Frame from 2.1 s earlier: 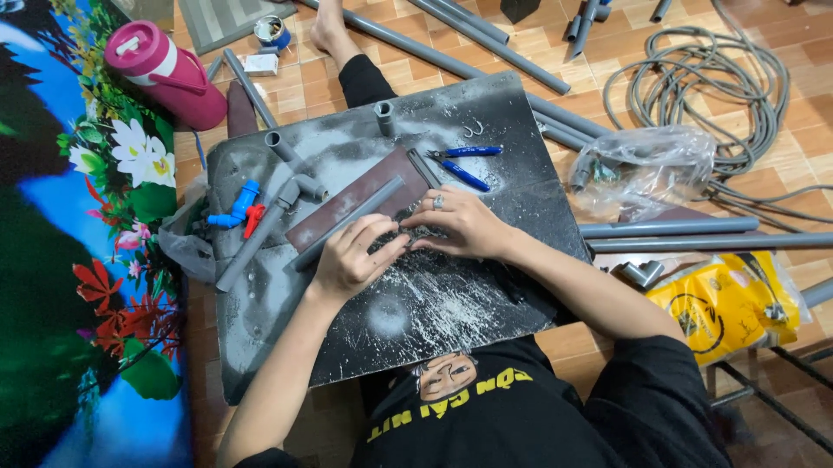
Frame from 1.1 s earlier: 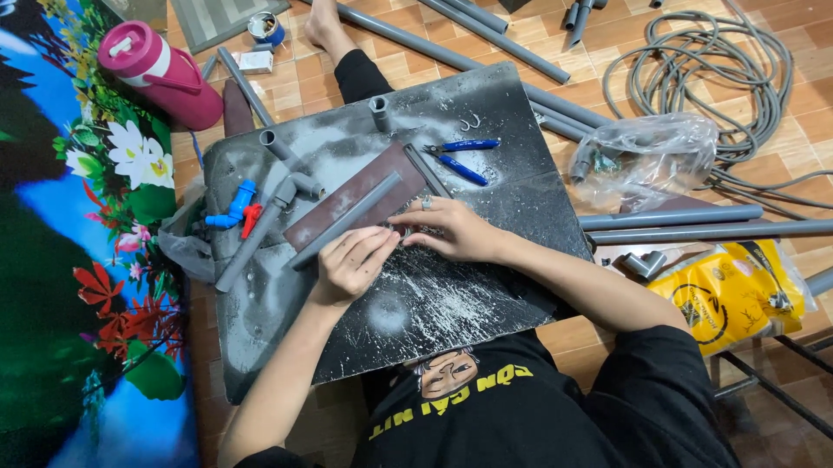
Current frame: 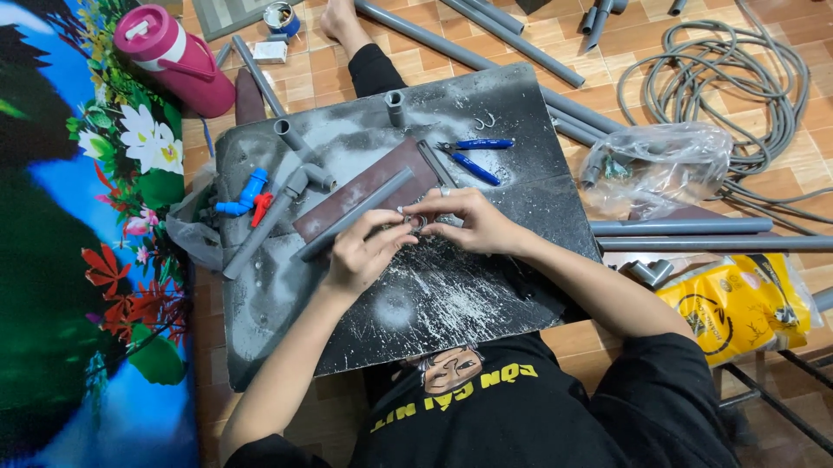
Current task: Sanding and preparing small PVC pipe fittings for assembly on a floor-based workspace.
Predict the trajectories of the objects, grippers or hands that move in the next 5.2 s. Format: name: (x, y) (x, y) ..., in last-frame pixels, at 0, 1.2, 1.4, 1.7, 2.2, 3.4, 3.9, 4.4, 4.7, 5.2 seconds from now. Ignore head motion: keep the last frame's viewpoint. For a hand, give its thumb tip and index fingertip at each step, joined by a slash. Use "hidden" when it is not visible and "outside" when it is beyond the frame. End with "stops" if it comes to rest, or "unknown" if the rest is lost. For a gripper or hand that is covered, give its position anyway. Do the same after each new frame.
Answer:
small gray PVC ring: (416, 222) (413, 208) (413, 208) (412, 210) (415, 212) (419, 224) (422, 227) (424, 204) (418, 211) (409, 216)
left hand: (412, 229)/(407, 223) (404, 215)/(400, 209) (401, 214)/(398, 202) (403, 215)/(402, 207) (409, 218)/(406, 209) (406, 233)/(414, 229) (404, 225)/(423, 219) (376, 202)/(382, 191) (394, 210)/(393, 197) (412, 220)/(408, 206)
right hand: (422, 230)/(405, 212) (427, 213)/(424, 196) (427, 215)/(425, 199) (426, 219)/(423, 202) (429, 215)/(425, 202) (429, 221)/(421, 212) (427, 219)/(415, 221) (431, 202)/(419, 193) (422, 214)/(417, 203) (417, 217)/(414, 207)

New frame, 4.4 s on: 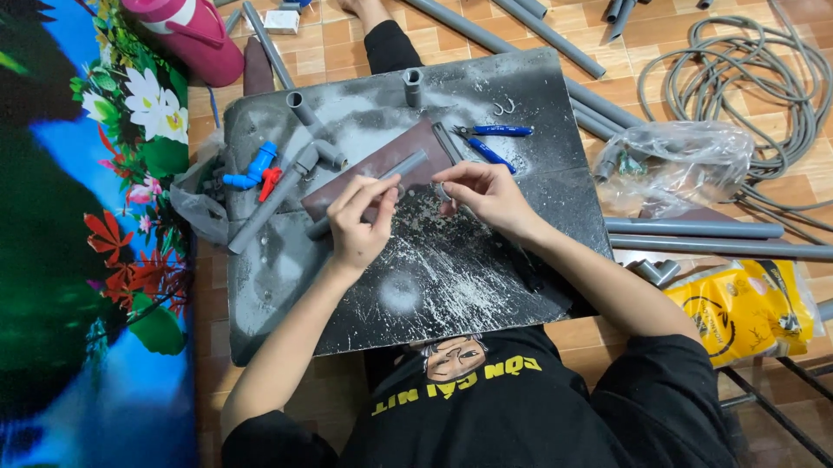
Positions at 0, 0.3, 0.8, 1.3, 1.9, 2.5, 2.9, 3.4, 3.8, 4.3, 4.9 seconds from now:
small gray PVC ring: (440, 190) (434, 197) (424, 202) (430, 201) (428, 202) (430, 200) (436, 207) (433, 203) stops
left hand: (392, 185)/(399, 174) (411, 195)/(410, 180) (428, 206)/(425, 191) (428, 202)/(432, 194) (435, 206)/(430, 192) (430, 206)/(429, 199) (433, 210)/(435, 204) (426, 207)/(425, 196) (430, 210)/(423, 193) (432, 217)/(421, 193) (430, 208)/(420, 199)
right hand: (447, 188)/(435, 178) (438, 200)/(433, 189) (433, 204)/(430, 192) (433, 208)/(430, 193) (437, 214)/(433, 190) (432, 217)/(433, 191) (435, 220)/(432, 198) stops

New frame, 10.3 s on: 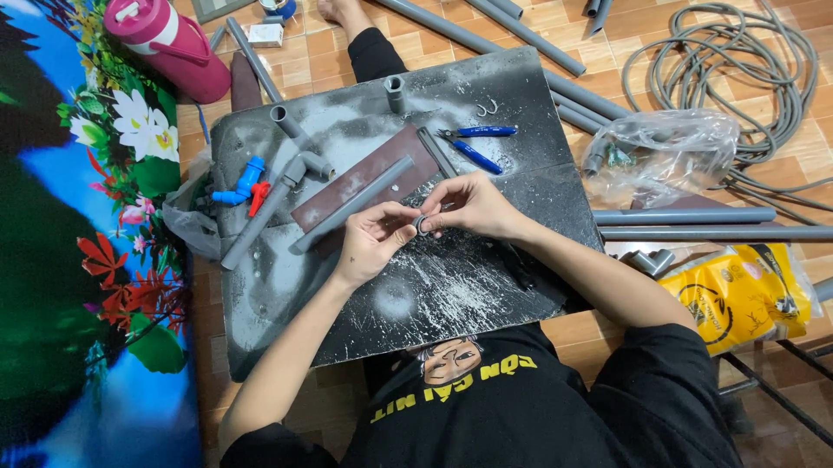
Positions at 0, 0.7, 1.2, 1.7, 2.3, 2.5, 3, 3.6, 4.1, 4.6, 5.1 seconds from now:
small gray PVC ring: (423, 225) (422, 228) (424, 232) (422, 229) (422, 213) (418, 206) (413, 203) (415, 205) (413, 205) (416, 206) (418, 209)
left hand: (422, 229)/(423, 215) (423, 231)/(423, 217) (423, 238)/(426, 223) (422, 234)/(424, 225) (422, 221)/(418, 205) (415, 212)/(413, 202) (411, 206)/(406, 196) (410, 209)/(410, 199) (404, 207)/(403, 195) (414, 210)/(407, 194) (418, 215)/(408, 199)
right hand: (426, 230)/(423, 211) (426, 236)/(421, 216) (427, 239)/(421, 218) (428, 238)/(420, 217) (426, 222)/(426, 206) (428, 219)/(424, 198) (422, 216)/(417, 190) (420, 217)/(414, 193) (416, 219)/(411, 190) (417, 221)/(409, 187) (420, 220)/(411, 203)

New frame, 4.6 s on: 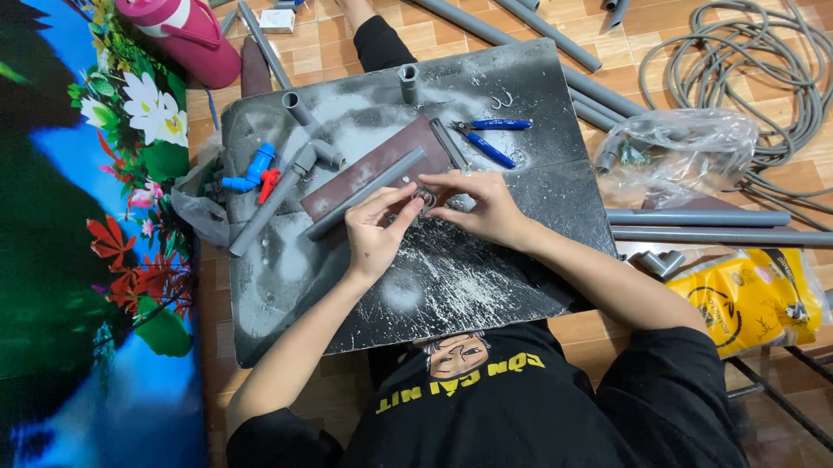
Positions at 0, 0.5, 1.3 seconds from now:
right hand: (426, 213)/(420, 177) (429, 212)/(421, 195) (430, 218)/(425, 197)

